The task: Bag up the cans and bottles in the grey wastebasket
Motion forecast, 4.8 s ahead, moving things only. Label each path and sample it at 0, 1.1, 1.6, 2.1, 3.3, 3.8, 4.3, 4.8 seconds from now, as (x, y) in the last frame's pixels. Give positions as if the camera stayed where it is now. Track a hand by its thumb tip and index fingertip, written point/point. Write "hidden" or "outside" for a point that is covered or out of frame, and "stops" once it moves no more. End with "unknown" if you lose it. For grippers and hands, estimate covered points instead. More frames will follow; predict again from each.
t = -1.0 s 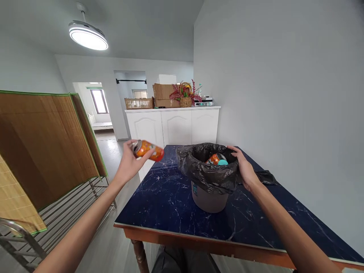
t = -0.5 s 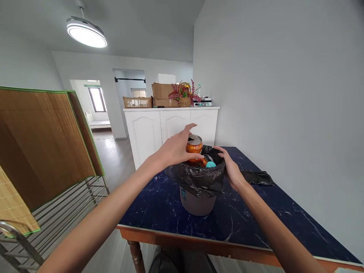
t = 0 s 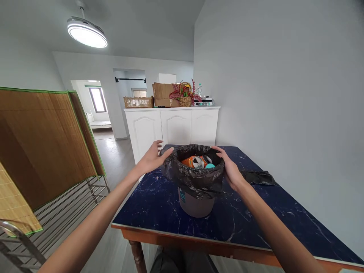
black trash bag with cans and bottles: (195, 171) (195, 151) (195, 171) (194, 165) (186, 153) (190, 153) (194, 155) (192, 161)
left hand: (173, 149)/(164, 142) (151, 126)/(149, 121) (142, 163)/(149, 157) unknown
right hand: (216, 152)/(211, 146) (241, 130)/(249, 120) (256, 176)/(254, 175) (213, 160)/(206, 150) (170, 162)/(169, 141) (183, 125)/(170, 142) unknown

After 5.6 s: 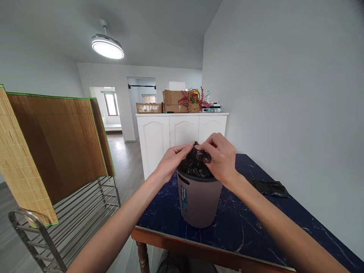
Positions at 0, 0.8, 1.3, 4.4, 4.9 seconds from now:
black trash bag with cans and bottles: (196, 163) (196, 166) (200, 166) hidden (293, 200)
empty black trash bag: (270, 188) (270, 188) (270, 188) (270, 188) (244, 182)
left hand: (193, 142)/(199, 150) (192, 149)/(185, 153) (189, 138)/(184, 144) (163, 187)/(163, 195) (163, 189)/(163, 196)
right hand: (205, 147)/(199, 151) (206, 178)/(202, 176) (223, 163)/(223, 164) unknown

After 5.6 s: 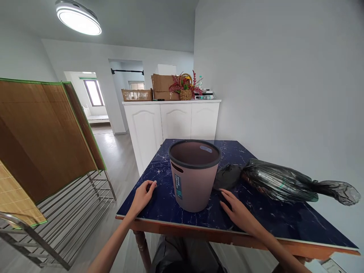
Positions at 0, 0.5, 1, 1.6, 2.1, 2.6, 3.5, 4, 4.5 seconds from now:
empty black trash bag: (227, 177) (242, 222) (245, 221) (180, 205) (205, 179) (219, 176) (192, 165) (209, 209) (187, 158)
left hand: (157, 181)/(156, 187) (164, 176)/(165, 179) (189, 185)/(188, 192) (123, 146)/(119, 157) (168, 161)/(169, 151) (220, 166)/(217, 182) unknown
right hand: (221, 200)/(219, 191) (280, 219)/(270, 202) (270, 208)/(270, 200) (243, 190)/(242, 205) (244, 136)/(231, 142) (242, 109)/(227, 118) (249, 147)/(259, 148) (294, 179)/(305, 178) (285, 212)/(293, 195)

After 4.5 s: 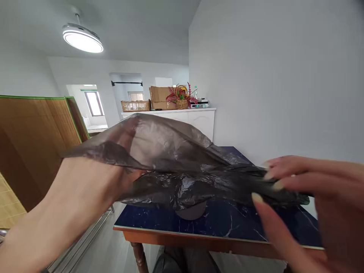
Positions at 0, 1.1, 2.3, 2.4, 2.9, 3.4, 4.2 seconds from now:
grey wastebasket: (191, 208) (191, 208) (191, 208) (191, 208) (191, 208) (191, 208) (182, 199)
empty black trash bag: (179, 167) (199, 162) (192, 179) (193, 180) (188, 176) (186, 183) (182, 183)
left hand: (142, 162)/(141, 136) (179, 168)/(171, 150) (176, 174)/(178, 157) (176, 176)/(178, 163) (158, 184)/(154, 185) (149, 190)/(156, 169) unknown
right hand: (249, 210)/(247, 195) (195, 160)/(190, 153) (179, 180)/(179, 178) (183, 175)/(181, 175) (195, 143)/(188, 148) (212, 177)/(209, 158) (198, 187)/(195, 177)

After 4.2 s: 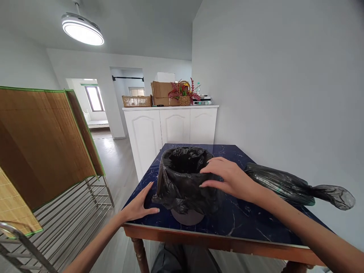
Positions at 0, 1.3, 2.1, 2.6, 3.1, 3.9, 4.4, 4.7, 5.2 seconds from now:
grey wastebasket: (187, 197) (237, 158) stops
black trash bag with cans and bottles: (282, 185) (282, 185) (282, 185) (282, 185) (282, 185) (282, 185) (282, 185) (282, 185) (268, 186)
empty black trash bag: (185, 180) (240, 146) stops
right hand: (202, 185)/(199, 175) (209, 193)/(205, 177) (210, 206)/(210, 195) (210, 206)/(210, 196) (211, 206)/(209, 196) (211, 207)/(209, 196) (233, 202)/(228, 198) (316, 206)/(315, 211) (285, 188)/(285, 192)

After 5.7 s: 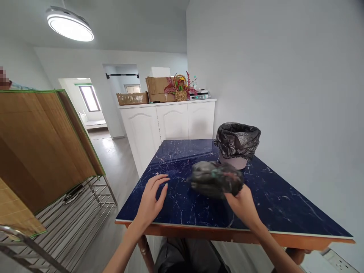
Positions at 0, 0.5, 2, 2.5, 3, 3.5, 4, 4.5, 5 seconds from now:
black trash bag with cans and bottles: (217, 180) (193, 202) (184, 201) (183, 197) (184, 200) (182, 197) (176, 201) (175, 190) (166, 199)
left hand: (165, 187)/(169, 180) (179, 189)/(188, 183) (177, 174)/(185, 174) (174, 168)/(183, 160) (184, 169)/(189, 171) (166, 144)/(167, 150) (158, 138)/(158, 145) (166, 182)/(174, 179) (153, 216)/(149, 224)
right hand: (223, 185)/(220, 177) (210, 208)/(202, 191) (197, 198)/(199, 190) (205, 199)/(206, 187) (209, 205)/(211, 211) (208, 236)/(210, 243) (183, 265)/(178, 229) (179, 223)/(172, 210) (185, 219)/(181, 215)

